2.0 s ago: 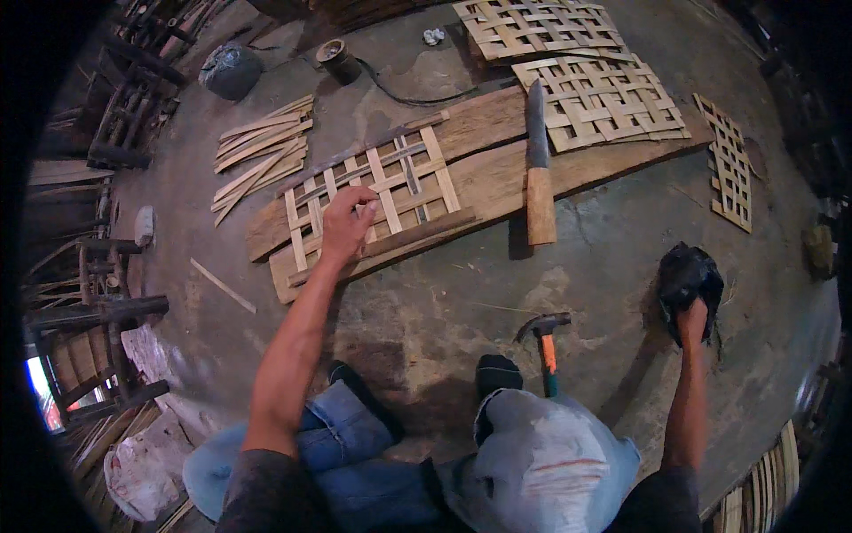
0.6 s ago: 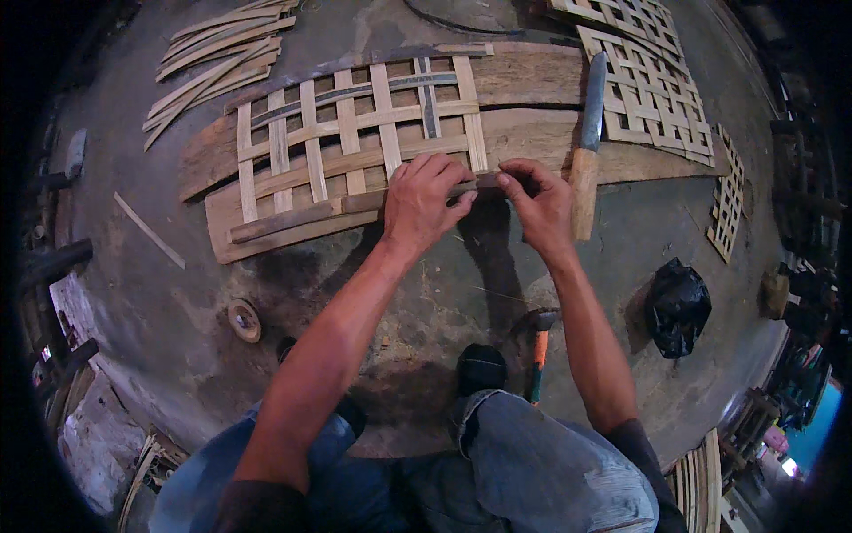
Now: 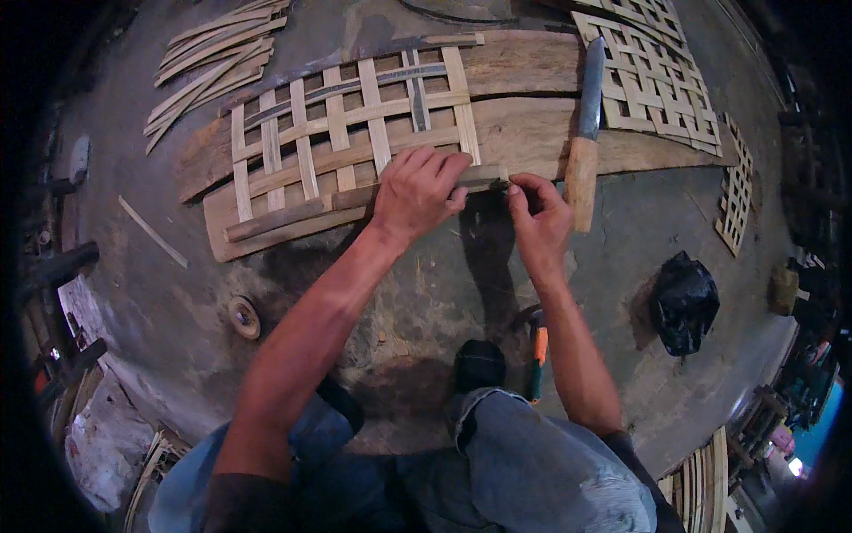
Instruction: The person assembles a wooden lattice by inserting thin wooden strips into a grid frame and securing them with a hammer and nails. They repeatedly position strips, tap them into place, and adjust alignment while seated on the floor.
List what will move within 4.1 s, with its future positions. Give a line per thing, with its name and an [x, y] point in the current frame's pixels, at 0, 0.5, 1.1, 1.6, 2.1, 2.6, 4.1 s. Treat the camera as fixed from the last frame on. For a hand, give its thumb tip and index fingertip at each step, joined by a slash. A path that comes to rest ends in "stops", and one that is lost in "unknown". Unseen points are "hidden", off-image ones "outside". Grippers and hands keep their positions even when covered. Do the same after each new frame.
woven bamboo lattice panel with edge rails: [342, 136] [341, 134] [342, 129] [347, 130] [347, 131] [327, 116] [339, 133]
left hand: [457, 189]/[461, 164] [455, 190]/[464, 157] [226, 144]/[217, 139] [307, 143]/[294, 121] [226, 138]/[220, 134] [188, 112]/[200, 109] [445, 194]/[450, 167]

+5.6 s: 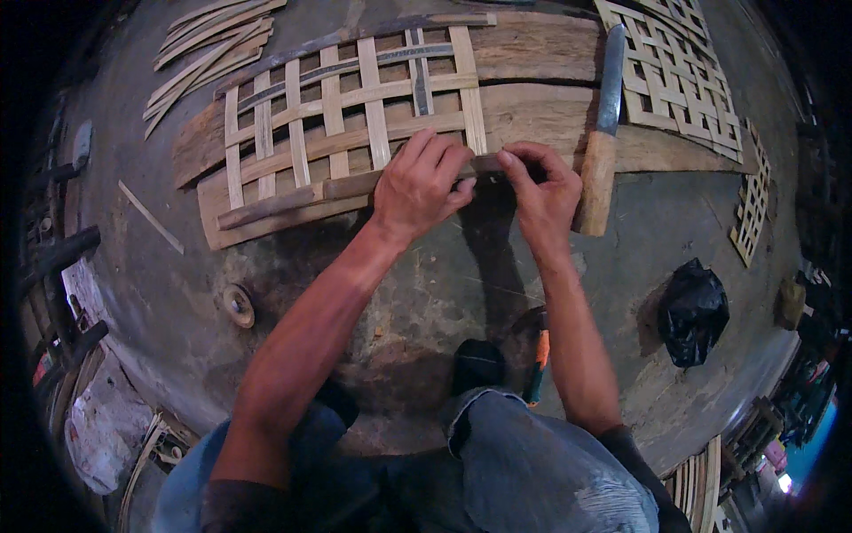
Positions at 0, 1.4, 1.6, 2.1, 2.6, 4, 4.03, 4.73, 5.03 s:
left hand: [462, 181]/[466, 156] [463, 180]/[467, 153] [466, 180]/[468, 151] [474, 165]/[478, 136] [474, 161]/[480, 136] [475, 168]/[477, 146] [475, 170]/[476, 146] [477, 172]/[477, 138] [452, 186]/[456, 153]
right hand: [502, 158]/[506, 150] [487, 166]/[489, 155] [488, 167]/[488, 157] [481, 171]/[488, 157] [511, 176]/[498, 146] [533, 260]/[542, 251] [532, 255]/[541, 247] [501, 159]/[503, 151] [519, 496]/[507, 487]

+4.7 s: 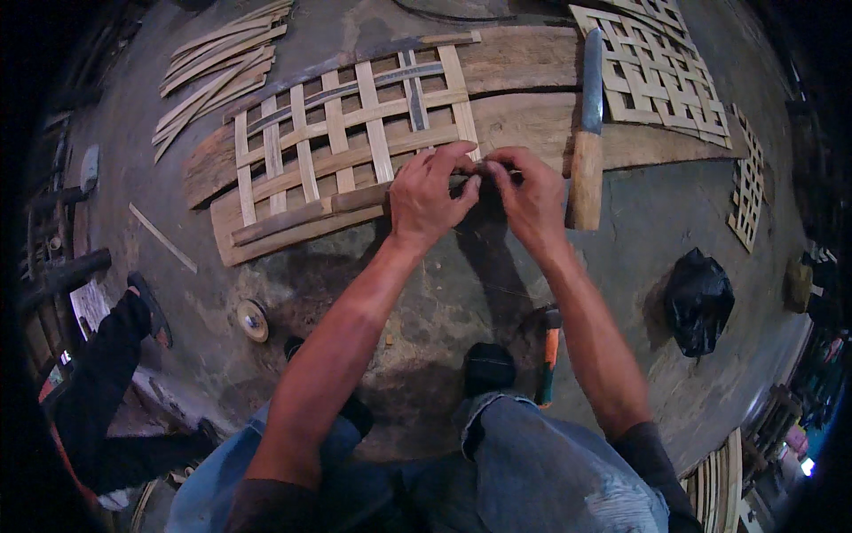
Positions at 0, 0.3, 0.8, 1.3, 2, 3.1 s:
left hand: [471, 181]/[467, 150] [449, 197]/[449, 165] [441, 195]/[443, 168] [447, 196]/[453, 169] [448, 202]/[451, 176] [458, 205]/[458, 180]
right hand: [491, 168]/[493, 160] [525, 471]/[512, 461] [501, 295]/[497, 261] [509, 185]/[496, 159] [506, 186]/[495, 160] [514, 194]/[509, 168]

